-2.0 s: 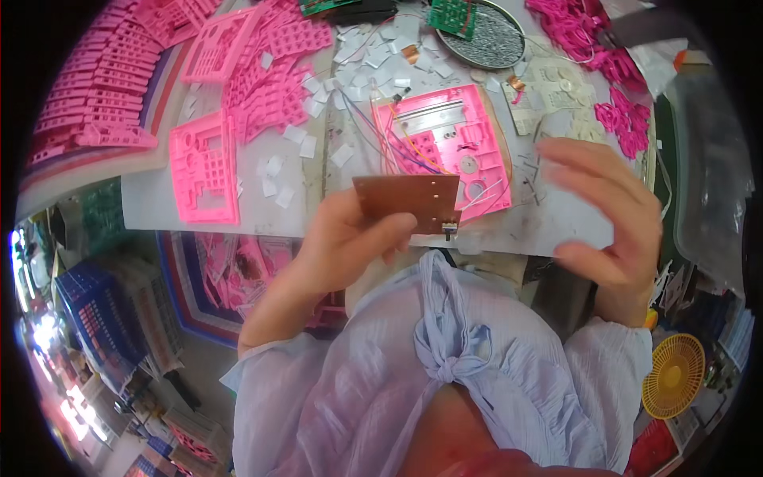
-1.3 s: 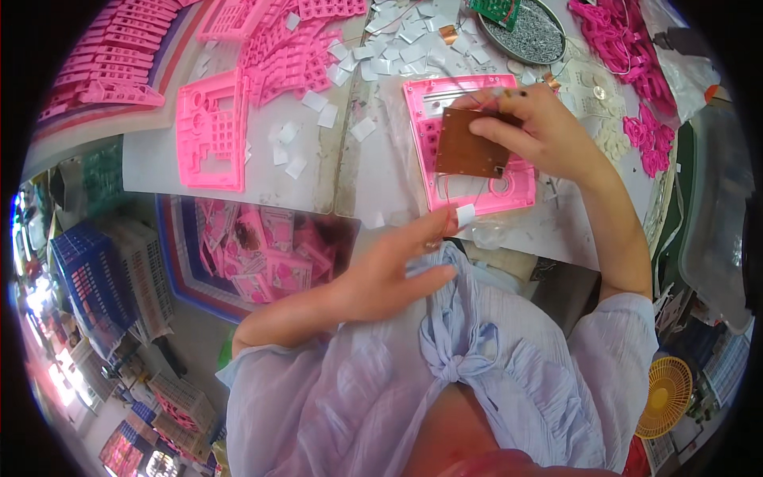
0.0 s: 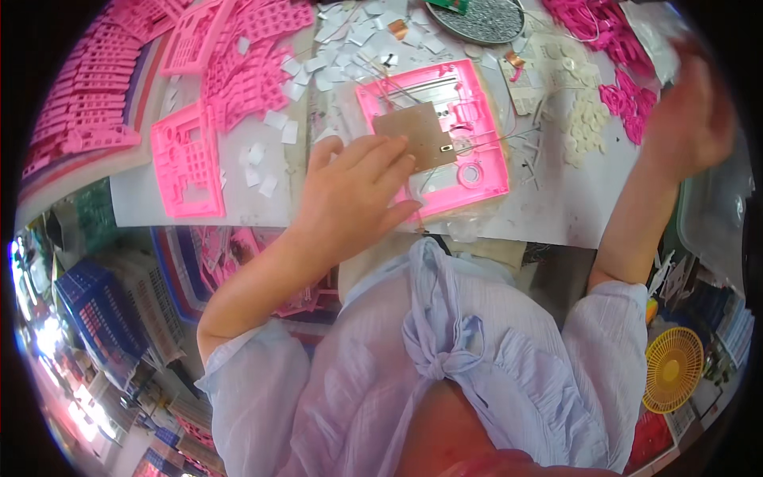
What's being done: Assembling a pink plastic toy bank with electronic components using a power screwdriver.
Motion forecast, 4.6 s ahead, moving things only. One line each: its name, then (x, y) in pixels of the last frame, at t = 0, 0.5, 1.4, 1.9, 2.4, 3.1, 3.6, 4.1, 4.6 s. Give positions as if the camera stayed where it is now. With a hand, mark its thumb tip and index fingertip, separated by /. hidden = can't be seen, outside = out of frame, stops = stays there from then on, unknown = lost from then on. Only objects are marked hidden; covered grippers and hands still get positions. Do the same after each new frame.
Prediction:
gray power screwdriver: hidden hidden hidden hidden (686, 92) (583, 45) (539, 50) (295, 105) (115, 357)
left hand: (411, 205)/(412, 162) (473, 12)/(462, 6) (487, 155)/(495, 147) (499, 141)/(503, 127) (467, 4)/(460, 6) outside (424, 40)/(415, 34) (416, 167)/(411, 156) (422, 185)/(411, 174)

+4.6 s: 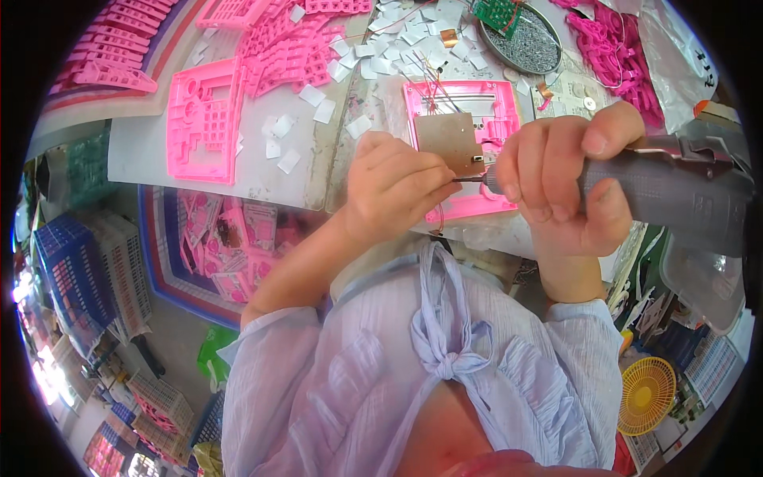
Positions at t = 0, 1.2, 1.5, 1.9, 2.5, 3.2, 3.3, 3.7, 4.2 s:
gray power screwdriver: (644, 188) (614, 184) (598, 198) (655, 163) (475, 33) (620, 131) (619, 113) (579, 92) (598, 59)
left hand: (450, 188)/(446, 174) (390, 136)/(387, 129) (372, 139)/(370, 135) (343, 133)/(341, 129) (343, 131)/(338, 125) (423, 153)/(409, 142) (430, 158)/(414, 140) (438, 197)/(429, 166) (425, 190)/(434, 156)
right hand: (618, 201)/(594, 137) (502, 161)/(511, 134) (457, 170)/(486, 158) (608, 169)/(584, 97) (372, 75)/(378, 51) (493, 115)/(463, 40) (488, 102)/(477, 47) (435, 96)/(448, 78) (490, 74)/(480, 28)

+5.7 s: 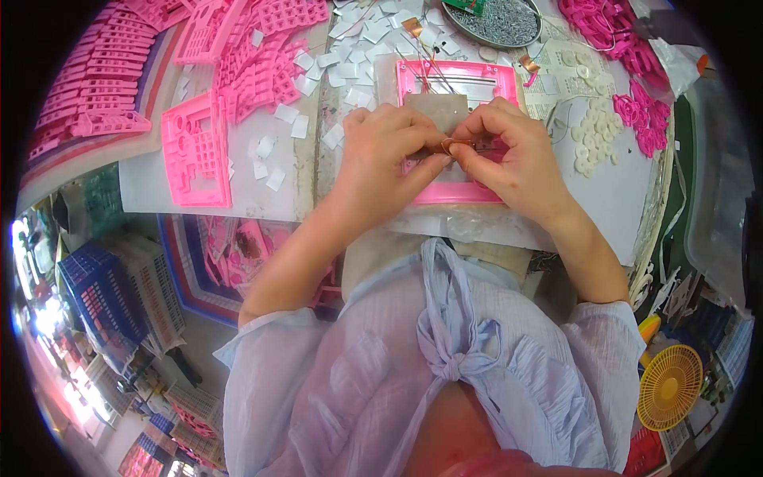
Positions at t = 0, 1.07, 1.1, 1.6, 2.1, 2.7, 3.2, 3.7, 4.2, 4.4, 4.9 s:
small copper foil tab: (447, 145) (449, 148) (449, 148) (448, 145) (450, 153) (430, 174) (428, 168) (426, 162) stops
left hand: (435, 161)/(440, 146) (435, 152)/(436, 144) (429, 151)/(431, 142) (428, 159)/(432, 150) (437, 161)/(436, 157) (429, 159)/(437, 144) (424, 172)/(431, 159) (341, 120)/(321, 91) (376, 125)/(373, 124) (420, 107)/(421, 110) (452, 174)/(453, 166)
right hand: (457, 151)/(462, 139) (458, 153)/(466, 150) (459, 154)/(466, 151) (458, 152)/(464, 147) (453, 163)/(453, 141) (451, 186)/(447, 172) (450, 188)/(445, 172) (462, 195)/(447, 173) (443, 193)/(430, 162) (443, 202)/(429, 167) (481, 179)/(479, 157)

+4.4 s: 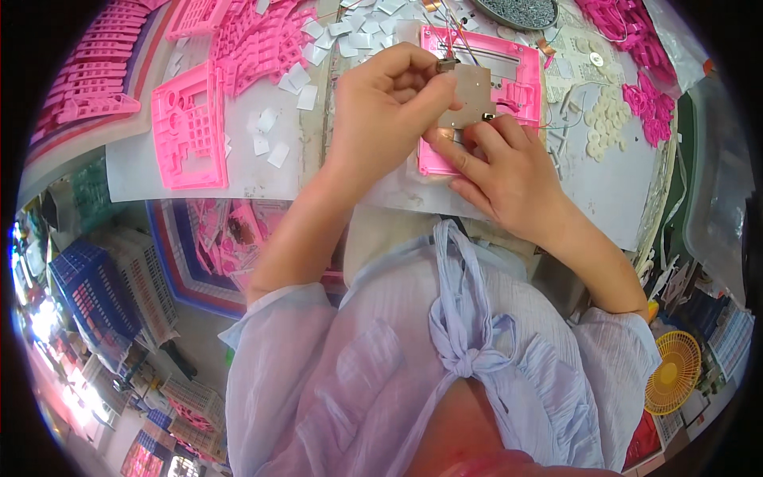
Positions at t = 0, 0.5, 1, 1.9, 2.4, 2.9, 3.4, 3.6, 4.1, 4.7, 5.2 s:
left hand: (446, 78)/(446, 82) (474, 150)/(476, 141) (480, 189)/(487, 177) (474, 188)/(484, 174) (485, 194)/(508, 177) (477, 194)/(512, 176) (475, 197)/(509, 177) (480, 193)/(510, 176) (440, 33)/(419, 21) (449, 65)/(454, 53) (456, 45)/(450, 40)
right hand: (460, 180)/(447, 143) (505, 156)/(508, 133) (518, 189)/(524, 178) (523, 178)/(530, 169) (534, 211)/(525, 173) (540, 210)/(534, 169) (542, 166)/(528, 143) (475, 57)/(492, 58) (488, 58)/(492, 54) (491, 71)/(490, 61) (445, 109)/(440, 91)

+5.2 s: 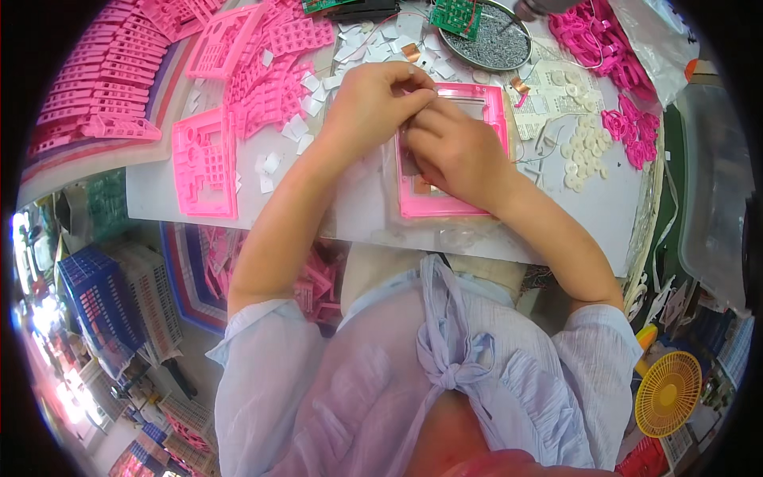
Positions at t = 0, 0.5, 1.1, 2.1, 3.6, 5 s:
left hand: (429, 96)/(426, 90) (455, 101)/(455, 89) (447, 105)/(445, 93) (449, 113)/(447, 104) (460, 107)/(452, 105) (437, 114)/(438, 108)
right hand: (421, 156)/(416, 140) (468, 92)/(476, 80) (480, 157)/(487, 151) (488, 142)/(489, 136) (485, 152)/(472, 127) (466, 137)/(460, 101)

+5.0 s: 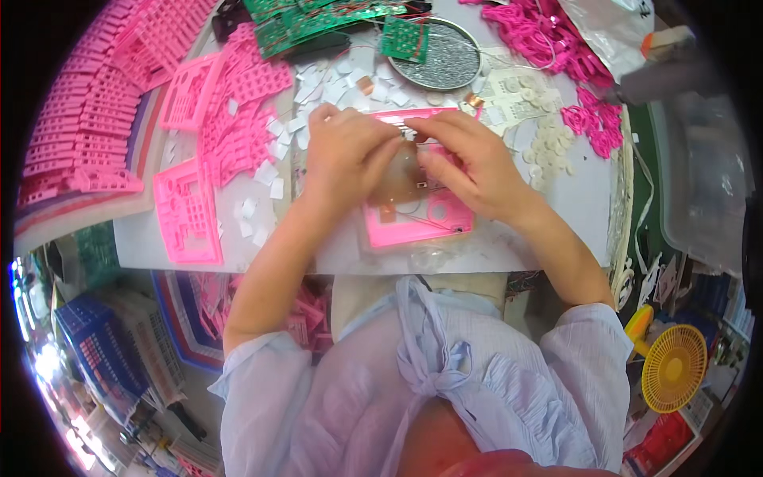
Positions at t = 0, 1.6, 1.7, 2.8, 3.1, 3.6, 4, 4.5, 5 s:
black plastic roller module: hidden hidden hidden (434, 8) (427, 145) (413, 179) (410, 171) (409, 176) (397, 176)
left hand: (395, 143)/(395, 138) (376, 159)/(376, 155) (377, 159)/(377, 155) (385, 142)/(382, 136) (368, 132)/(371, 127) (382, 159)/(383, 148) (381, 161)/(381, 152) (384, 171)/(386, 161) (393, 152)/(388, 148)
right hand: (424, 162)/(414, 128) (456, 19)/(453, 9) (456, 15)/(452, 5) (429, 17)/(440, 8) (478, 129)/(462, 119) (438, 204)/(426, 159) (437, 186)/(428, 150) (435, 190)/(411, 158) (426, 184)/(410, 159)

